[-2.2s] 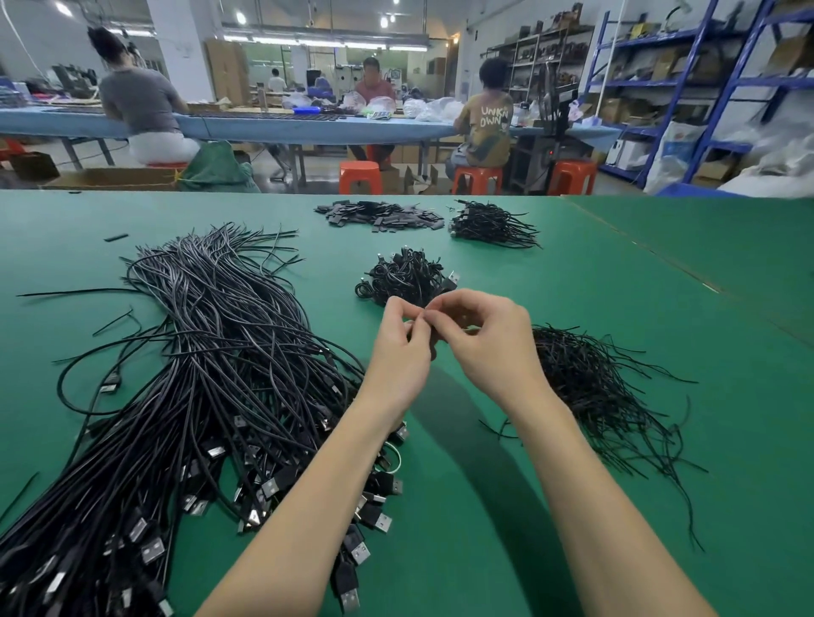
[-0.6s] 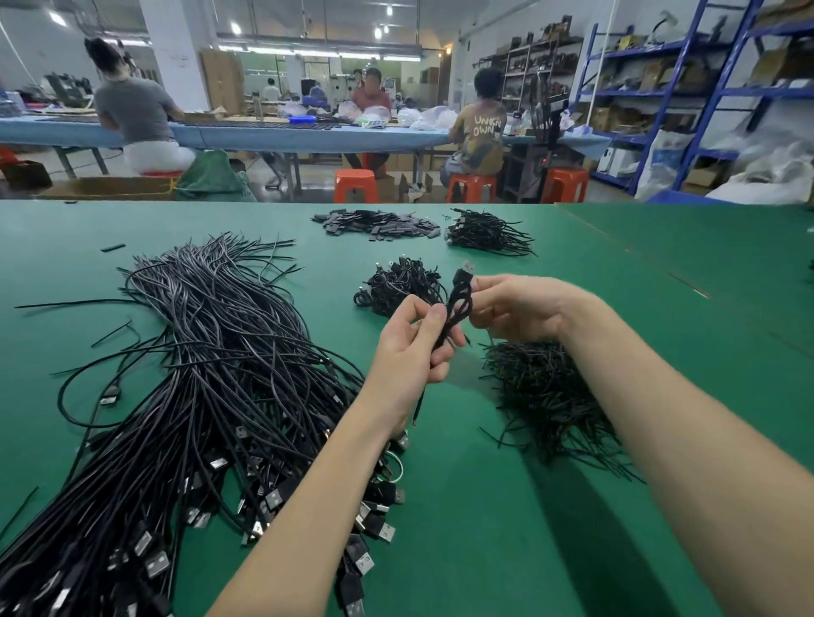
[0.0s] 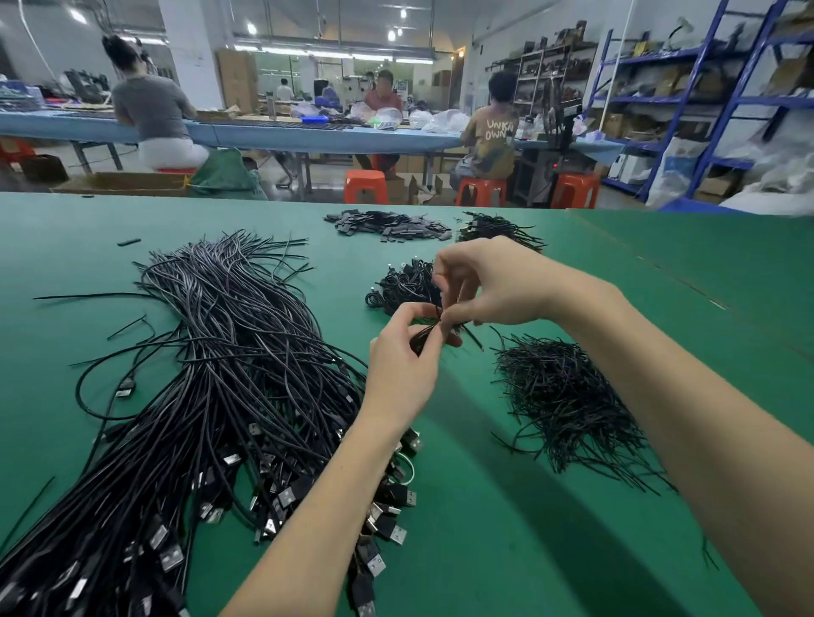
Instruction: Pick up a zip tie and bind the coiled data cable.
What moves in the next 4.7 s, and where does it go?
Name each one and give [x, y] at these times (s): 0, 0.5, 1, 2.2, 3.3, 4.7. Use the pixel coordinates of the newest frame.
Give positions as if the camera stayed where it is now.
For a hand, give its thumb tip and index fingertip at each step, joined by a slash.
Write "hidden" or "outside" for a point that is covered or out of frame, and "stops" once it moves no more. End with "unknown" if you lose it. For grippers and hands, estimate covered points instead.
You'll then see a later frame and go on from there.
black twist tie: [440, 318] [433, 313] [440, 306] [444, 323] [448, 333] [444, 336]
left hand: [447, 319]/[445, 325] [437, 321]/[440, 324] [437, 310]/[424, 298] [437, 326]/[424, 318] [445, 337]/[433, 326] [436, 338]/[427, 330]
right hand: [449, 317]/[451, 296] [443, 304]/[436, 309] [447, 302]/[448, 304] [444, 326]/[443, 317] [445, 338]/[456, 343] [449, 339]/[452, 346]

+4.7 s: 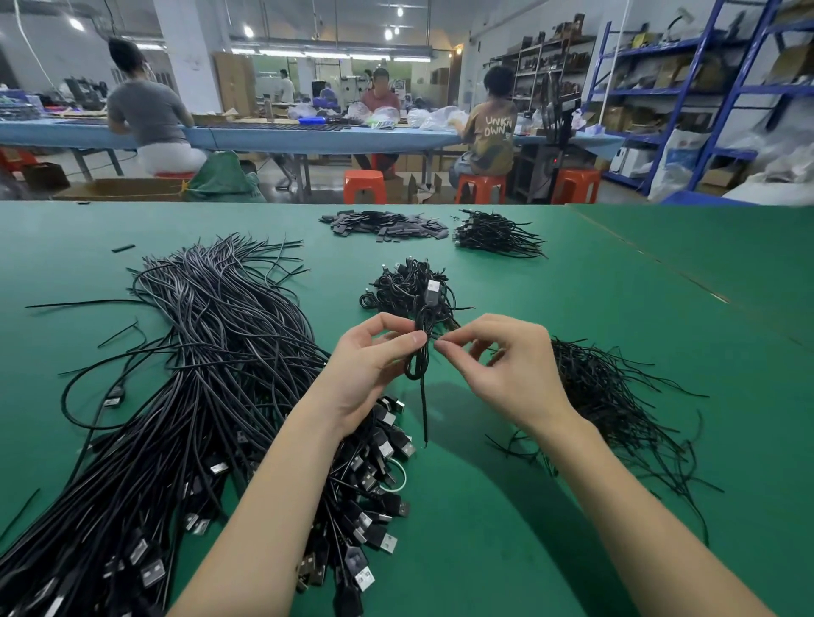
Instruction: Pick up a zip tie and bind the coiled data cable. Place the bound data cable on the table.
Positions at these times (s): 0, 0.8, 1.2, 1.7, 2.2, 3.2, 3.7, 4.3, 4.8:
black USB cable: [422, 336] [400, 282] [415, 287] hidden hidden hidden hidden hidden hidden
black USB cable: hidden hidden hidden hidden [384, 421] [439, 338] [424, 349] [428, 325] [424, 425]
left hand: [424, 339]/[415, 332] [403, 269]/[392, 270] [415, 277]/[409, 273] [413, 313]/[411, 333] [406, 338]/[395, 367] [448, 342]/[423, 364] [383, 260]/[393, 284] [288, 248]/[292, 261] [326, 267]/[325, 297]
right hand: [439, 341]/[442, 348] [416, 385]/[424, 389] [416, 396]/[424, 399] [414, 398]/[422, 402] [377, 423]/[376, 406] [472, 308]/[463, 321] [457, 389]/[410, 366] [494, 357]/[486, 359] [561, 408]/[549, 414]

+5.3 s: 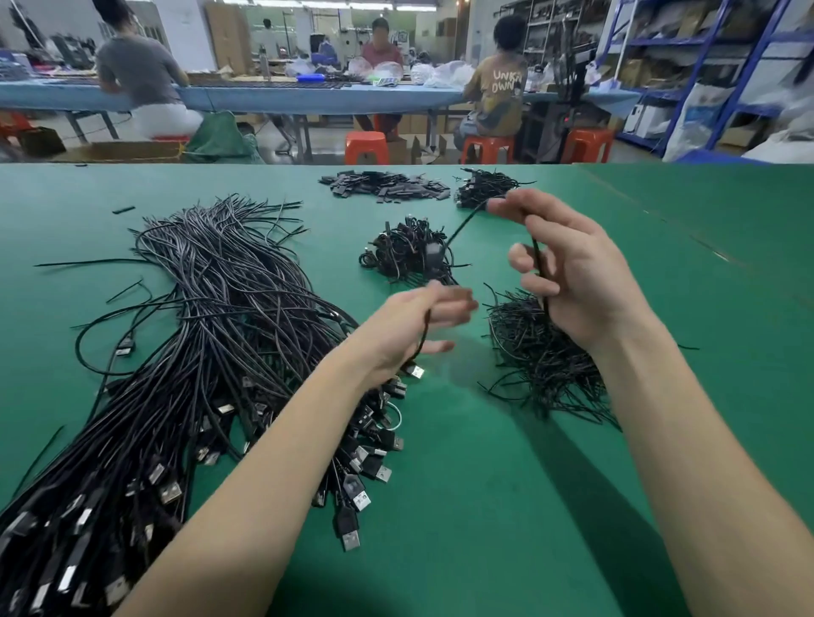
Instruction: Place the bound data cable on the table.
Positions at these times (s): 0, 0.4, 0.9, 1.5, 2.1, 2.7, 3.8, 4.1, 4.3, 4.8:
black USB cable: [458, 232] [463, 274] [398, 292] [411, 295] [437, 298] [431, 266] [428, 296] [438, 297] [441, 295] [447, 287]
left hand: [443, 284]/[476, 300] [442, 301]/[483, 327] [376, 242]/[422, 233] [402, 254]/[446, 266] [439, 279]/[467, 310] [435, 236]/[468, 272] [409, 250]/[408, 273] [422, 251]/[429, 289] [429, 267]/[441, 288] [448, 294]/[469, 298]
right hand: [522, 225]/[505, 200] [535, 235]/[520, 200] [449, 366]/[430, 376] [431, 300]/[422, 297] [470, 271]/[457, 266] [491, 319]/[483, 299] [439, 289]/[435, 294] [451, 283]/[450, 281] [456, 276]/[455, 268] [453, 273]/[446, 258]

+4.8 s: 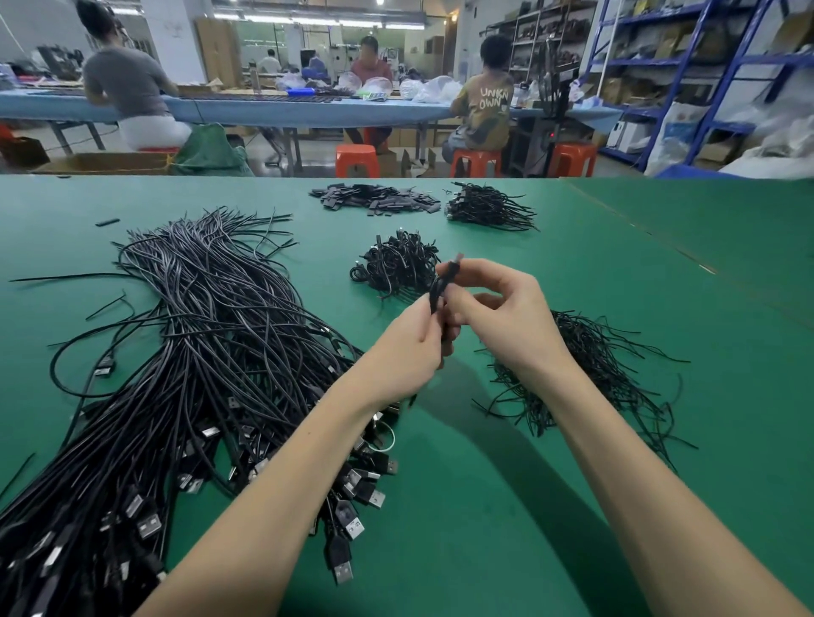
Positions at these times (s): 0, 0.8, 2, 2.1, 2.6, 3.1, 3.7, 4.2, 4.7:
black USB cable: [439, 303] [412, 322] [420, 312] [423, 309] [467, 323] [478, 330] [432, 329] [426, 321] [426, 306]
black twist tie: hidden [493, 414] [435, 315] [447, 307] [473, 321] [463, 322] [436, 318] [431, 303] [437, 286]
left hand: [440, 310]/[462, 314] [406, 309]/[401, 310] [411, 299]/[410, 310] [412, 298]/[410, 310] [456, 319]/[449, 331] [470, 335]/[458, 347] [437, 325]/[438, 326] [437, 311]/[432, 313] [425, 287]/[412, 289]
right hand: [446, 289]/[438, 274] [501, 430]/[508, 418] [437, 312]/[444, 316] [443, 311]/[445, 315] [485, 325]/[474, 329] [452, 320]/[460, 319] [439, 314]/[447, 326] [435, 299]/[443, 309] [438, 289]/[439, 305]

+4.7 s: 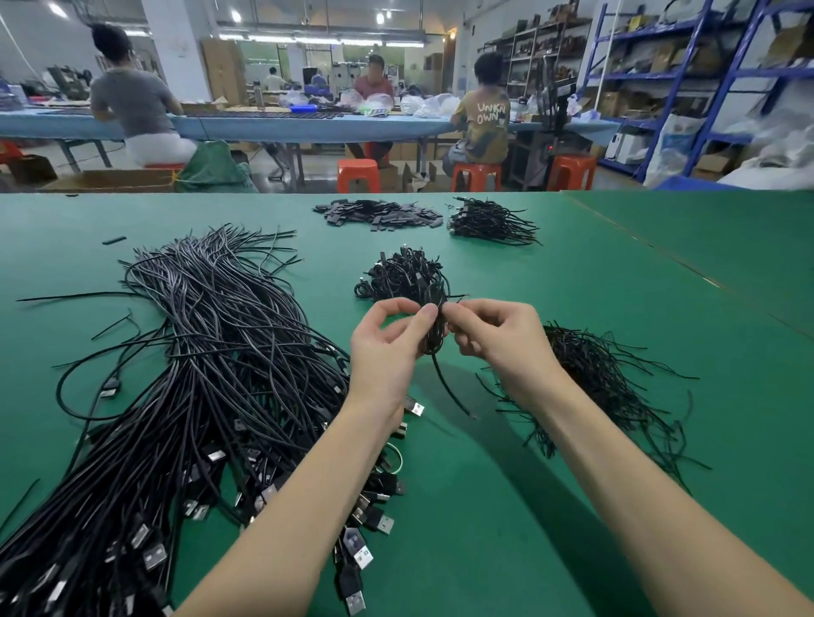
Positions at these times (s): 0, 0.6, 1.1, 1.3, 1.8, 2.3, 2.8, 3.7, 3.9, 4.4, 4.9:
black USB cable: [434, 326] [431, 329] [428, 327] [439, 329] [439, 327] [428, 326] [427, 326] [425, 325] [425, 328] [430, 331] [419, 263]
black twist tie: [444, 305] [452, 310] [442, 318] [452, 322] [449, 321] [447, 319] [443, 318] [445, 322] [443, 326] [444, 325] hidden
left hand: [432, 306]/[419, 309] [439, 313]/[420, 308] [435, 312]/[417, 302] [446, 319]/[426, 303] [444, 316]/[425, 302] [430, 309]/[411, 302] [428, 310]/[409, 300] [428, 310]/[408, 303] [427, 312]/[410, 306] [432, 316]/[429, 315] [418, 240]/[408, 226]
right hand: [445, 308]/[446, 324] [474, 314]/[464, 296] [445, 322]/[446, 323] [452, 332]/[446, 335] [447, 324]/[453, 334] [450, 325]/[451, 316] [450, 331]/[447, 318] [450, 327]/[457, 313] [451, 337]/[453, 327] [454, 322]/[442, 338] [457, 344]/[437, 364]

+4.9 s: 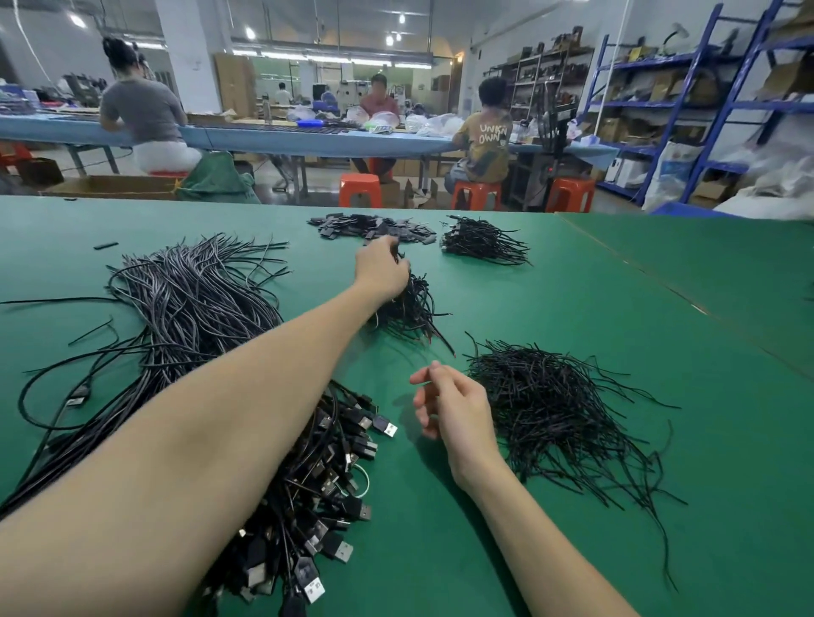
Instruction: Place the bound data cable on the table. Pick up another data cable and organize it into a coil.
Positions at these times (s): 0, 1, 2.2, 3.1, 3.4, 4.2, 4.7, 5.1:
black USB cable: hidden [373, 418] [443, 365] [439, 363] [435, 337] [441, 357] [379, 355] [399, 350]
left hand: [403, 257]/[395, 242] [376, 331]/[388, 347] [445, 304]/[475, 343] [391, 288]/[426, 309] [424, 318]/[460, 342] [430, 345]/[456, 385] [367, 285]/[417, 287] [401, 308]/[442, 339]
right hand: [434, 365]/[413, 384] [391, 394]/[385, 394] [437, 383]/[415, 360] [476, 342]/[482, 349] [452, 319]/[444, 320] [466, 328]/[470, 322] [413, 450]/[394, 426] [459, 370]/[458, 354]

